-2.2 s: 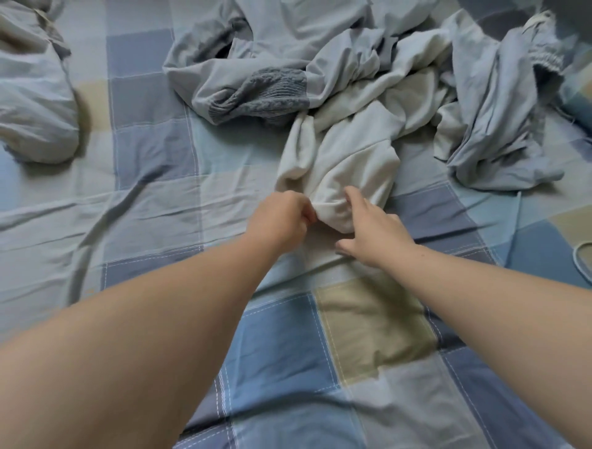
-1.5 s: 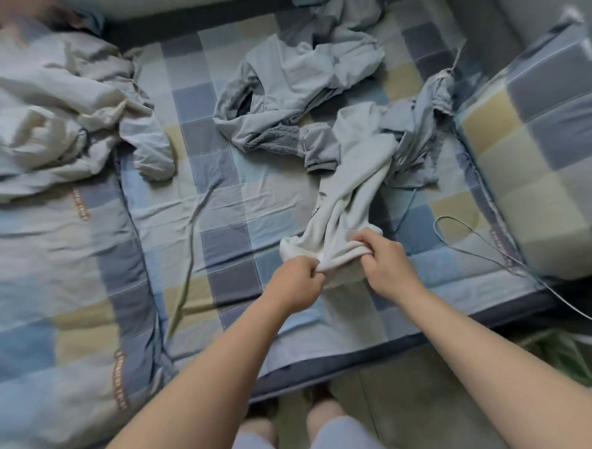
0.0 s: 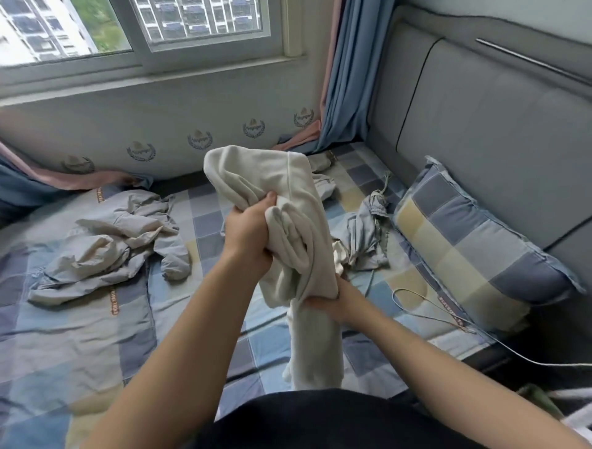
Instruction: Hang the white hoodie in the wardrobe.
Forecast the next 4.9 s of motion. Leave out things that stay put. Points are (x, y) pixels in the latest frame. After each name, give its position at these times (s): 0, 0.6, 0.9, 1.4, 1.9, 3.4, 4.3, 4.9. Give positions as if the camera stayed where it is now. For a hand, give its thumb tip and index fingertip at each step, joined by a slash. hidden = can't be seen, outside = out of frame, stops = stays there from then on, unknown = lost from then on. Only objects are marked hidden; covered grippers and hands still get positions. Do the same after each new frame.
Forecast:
white sweatshirt with red neck label: (296, 250) (327, 282) (312, 304) (318, 311) (364, 283) (321, 310) (348, 308) (332, 294)
left hand: (274, 194)/(272, 196) (338, 292)/(332, 282) (281, 257)/(290, 256) (272, 248)/(264, 266) (377, 311)/(356, 280) (280, 245)/(273, 239) (320, 268)/(330, 273) (299, 275)/(293, 293)
right hand: (301, 300)/(310, 283) (328, 207)/(322, 216) (316, 281)/(320, 259) (381, 286)/(366, 286) (364, 208)/(356, 215) (359, 276)/(370, 302) (352, 264)/(353, 250) (421, 247)/(406, 238)

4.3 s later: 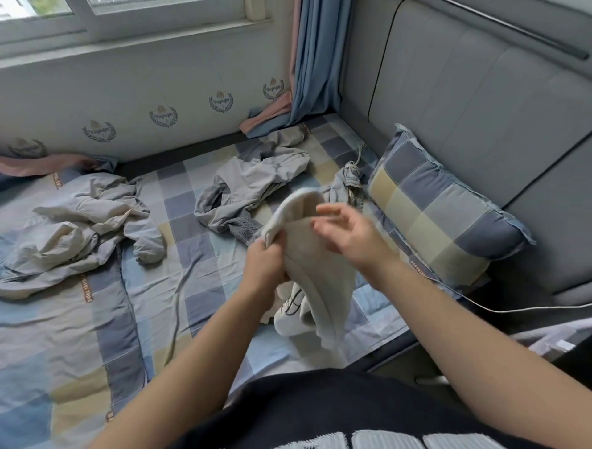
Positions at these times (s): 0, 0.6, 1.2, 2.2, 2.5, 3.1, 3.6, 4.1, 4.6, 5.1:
white sweatshirt with red neck label: (313, 268) (299, 257) (293, 287) (307, 267) (308, 229) (319, 241) (288, 307) (246, 335) (202, 377) outside
left hand: (284, 232)/(294, 237) (264, 241)/(260, 259) (259, 239)/(266, 243) (296, 245)/(289, 247) (319, 246)/(310, 248) (260, 245)/(268, 247) (284, 236)/(292, 241) (266, 271)/(259, 284) (169, 315)/(195, 311) outside
right hand: (313, 225)/(314, 211) (381, 206)/(368, 198) (307, 277)/(331, 241) (329, 196)/(323, 203) (322, 144)/(315, 142) (398, 167)/(387, 165) (297, 273)/(298, 261) (266, 284)/(272, 272) (320, 377)/(298, 377) unknown

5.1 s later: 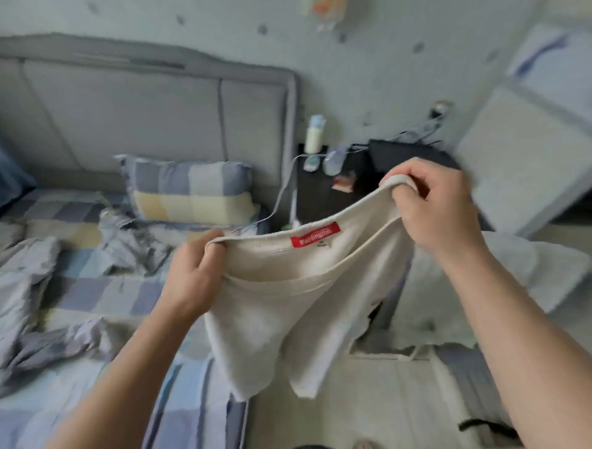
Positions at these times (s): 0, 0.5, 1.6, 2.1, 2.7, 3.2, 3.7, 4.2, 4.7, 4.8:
white sweatshirt with red neck label: (301, 301) outside outside outside outside outside outside outside outside outside
left hand: (218, 244)/(218, 261) outside unknown
right hand: (401, 187)/(383, 188) outside unknown

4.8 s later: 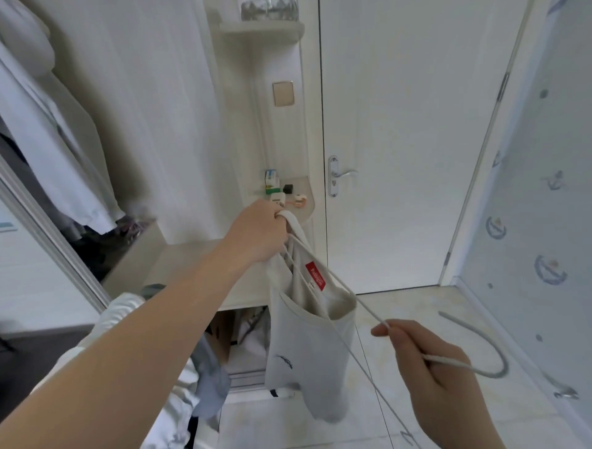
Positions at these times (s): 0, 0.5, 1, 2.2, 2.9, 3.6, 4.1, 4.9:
white sweatshirt with red neck label: (310, 338) (275, 397) (256, 441) outside outside outside outside outside
white wire hanger: (384, 343) (306, 333) (319, 351) (254, 412) (221, 439) (316, 439) (355, 413) (320, 427)
left hand: (276, 214)/(283, 232) (294, 252)/(285, 267) (274, 327)/(255, 325) (235, 416)/outside outside outside (199, 431)/(203, 440) (183, 424)/(173, 409)
right hand: (397, 337)/(373, 340) (299, 304)/(286, 320) (327, 314)/(329, 345) outside (349, 426)/(363, 432) (295, 435)/(312, 432) (350, 391)/(359, 417) (321, 418)/(325, 447)

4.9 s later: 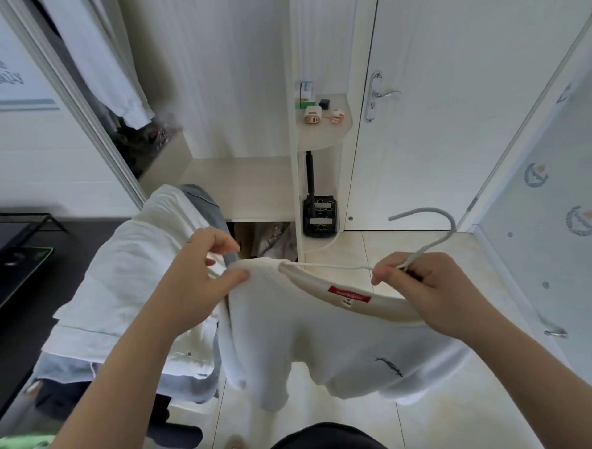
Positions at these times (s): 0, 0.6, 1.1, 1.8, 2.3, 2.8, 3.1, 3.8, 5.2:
white sweatshirt with red neck label: (328, 338) (346, 361) (335, 350) (311, 304) (316, 310) (319, 323) (322, 321) (308, 274) outside
white wire hanger: (375, 276) (376, 278) (366, 261) (301, 204) (318, 198) (337, 205) (335, 204) (301, 122) outside
left hand: (246, 269)/(240, 254) (271, 272)/(275, 278) (280, 256)/(283, 264) (212, 234)/(221, 233) (224, 221)/(234, 225) (238, 220)/(248, 223) (250, 215)/(259, 216) (223, 141)/(235, 146) outside
right hand: (376, 269)/(378, 290) (375, 264)/(371, 284) (363, 247)/(362, 264) (425, 242)/(428, 244) (443, 211)/(439, 224) (414, 226)/(417, 247) (415, 222)/(421, 246) (376, 153)/(391, 172) outside

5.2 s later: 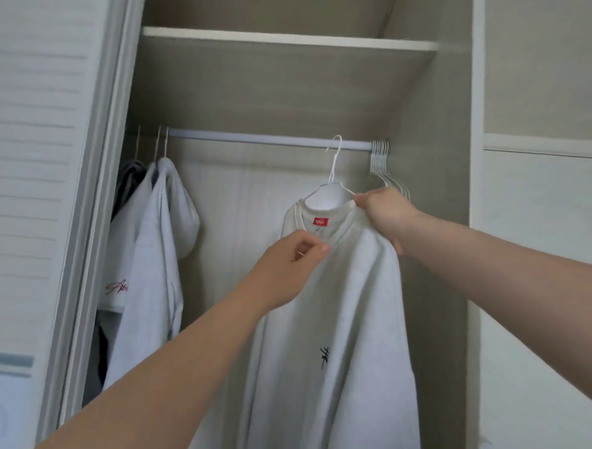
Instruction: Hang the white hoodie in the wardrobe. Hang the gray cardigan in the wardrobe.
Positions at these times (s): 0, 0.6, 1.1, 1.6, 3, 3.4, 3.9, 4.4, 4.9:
white sweatshirt with red neck label: (338, 338) (290, 272) (269, 276) (245, 292) (190, 280) (218, 325) hidden hidden hidden
white wire hanger: (330, 188) (303, 155) (285, 176) (279, 180) (197, 181) (210, 184) hidden hidden hidden
left hand: (326, 245)/(325, 253) (296, 241)/(295, 235) (261, 248)/(258, 253) (237, 239)/(234, 246) (147, 248)/(140, 235) outside unknown
right hand: (355, 199)/(352, 213) (308, 160)/(306, 157) (288, 184)/(292, 188) (283, 192)/(278, 198) (178, 195)/(183, 177) outside unknown

